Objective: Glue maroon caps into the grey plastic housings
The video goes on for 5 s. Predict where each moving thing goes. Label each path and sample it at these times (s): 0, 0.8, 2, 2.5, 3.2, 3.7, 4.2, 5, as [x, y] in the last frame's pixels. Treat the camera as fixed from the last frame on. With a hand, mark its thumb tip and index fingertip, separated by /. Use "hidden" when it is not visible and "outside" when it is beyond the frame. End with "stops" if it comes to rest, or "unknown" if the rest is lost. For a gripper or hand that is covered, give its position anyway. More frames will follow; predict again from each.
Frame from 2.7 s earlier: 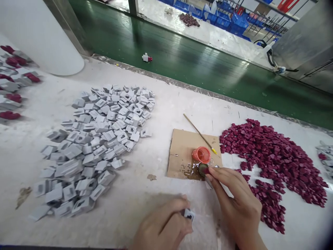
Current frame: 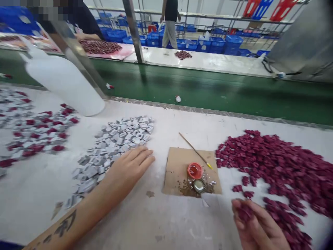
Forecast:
grey plastic housing: hidden [153, 226] [167, 227] [191, 103] [171, 103] stops
maroon cap: hidden [188, 185] [168, 223] [194, 102] [175, 100] stops
grey plastic housing: hidden hidden hidden hidden hidden [163, 216] [173, 228] [177, 224]
maroon cap: hidden hidden hidden hidden hidden [216, 199] [198, 186] [182, 223]
left hand: [137, 163]/[153, 162] [163, 242]/[173, 221] [171, 237]/[180, 227] [195, 110]/[197, 104] [137, 165]/[141, 162] [161, 216]/[169, 211] [171, 238]/[183, 212] [185, 229]/[183, 216]

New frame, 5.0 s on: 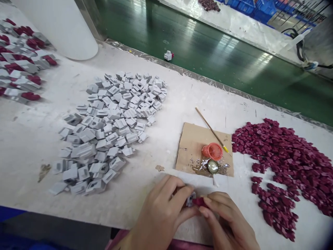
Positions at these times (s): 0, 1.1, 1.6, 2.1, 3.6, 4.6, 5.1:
grey plastic housing: [190, 200] hidden [222, 72] stops
maroon cap: [199, 201] [229, 69] [219, 71] stops
grey plastic housing: hidden hidden hidden [220, 237] [189, 205] [216, 104] [231, 52]
maroon cap: hidden hidden hidden hidden [194, 203] [241, 64] [234, 52]
left hand: [202, 206]/[195, 193] [235, 74]/[232, 67] [151, 139]/[154, 130] [197, 234]/[212, 210] [189, 201]/[198, 194] [244, 72]/[241, 66] [146, 131]/[154, 124]
right hand: [203, 207]/[203, 203] [256, 184]/[255, 173] unknown

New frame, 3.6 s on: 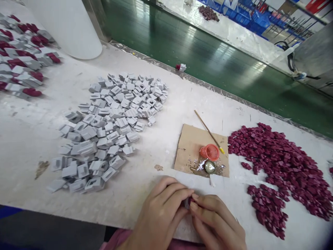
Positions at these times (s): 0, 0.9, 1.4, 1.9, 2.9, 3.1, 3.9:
grey plastic housing: [186, 202] [214, 107] [228, 61] stops
maroon cap: [191, 201] [237, 72] [230, 61] stops
grey plastic housing: hidden hidden hidden [176, 177] [189, 197] stops
maroon cap: hidden hidden hidden [244, 192] [203, 195] [201, 194] [190, 187]
left hand: [186, 199]/[195, 193] [240, 79]/[237, 73] [146, 131]/[154, 124] [167, 178]/[175, 169] [191, 198]/[191, 196] [188, 197]/[191, 196] [188, 197]/[195, 180]

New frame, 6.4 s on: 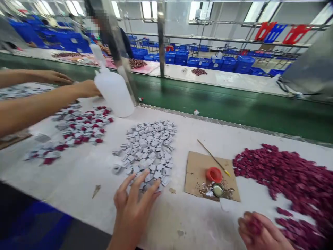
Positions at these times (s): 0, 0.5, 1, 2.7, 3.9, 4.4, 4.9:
grey plastic housing: hidden hidden [202, 237] [215, 115] [168, 106] stops
maroon cap: hidden [235, 200] [220, 187] [216, 114] [170, 106] stops
maroon cap: hidden hidden hidden hidden hidden [236, 208] [223, 190]

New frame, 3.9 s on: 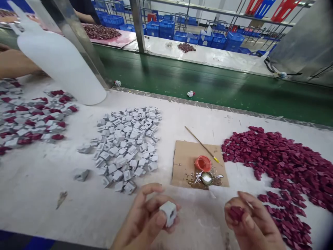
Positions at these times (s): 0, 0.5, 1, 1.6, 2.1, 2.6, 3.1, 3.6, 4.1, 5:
grey plastic housing: hidden hidden [180, 226] [174, 214] [172, 214] [173, 211] [204, 94] [207, 93] stops
maroon cap: hidden [228, 203] [213, 181] [206, 194] [180, 213] [177, 206] [206, 94] [209, 91] stops

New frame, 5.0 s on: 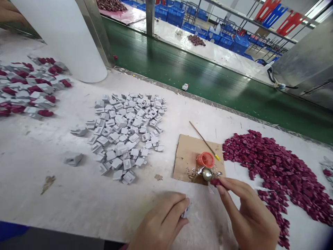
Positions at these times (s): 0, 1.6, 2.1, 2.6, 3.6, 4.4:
grey plastic housing: [185, 211] hidden [217, 88] stops
maroon cap: [215, 182] [216, 89] [222, 88] stops
grey plastic housing: hidden hidden hidden [180, 196] [187, 211] [181, 211]
maroon cap: hidden hidden hidden [231, 215] [212, 177] [190, 210]
left hand: [186, 219]/[192, 207] [219, 93]/[217, 89] [167, 153]/[168, 147] [172, 189]/[183, 192] [188, 214]/[191, 205] [185, 210]/[184, 212]

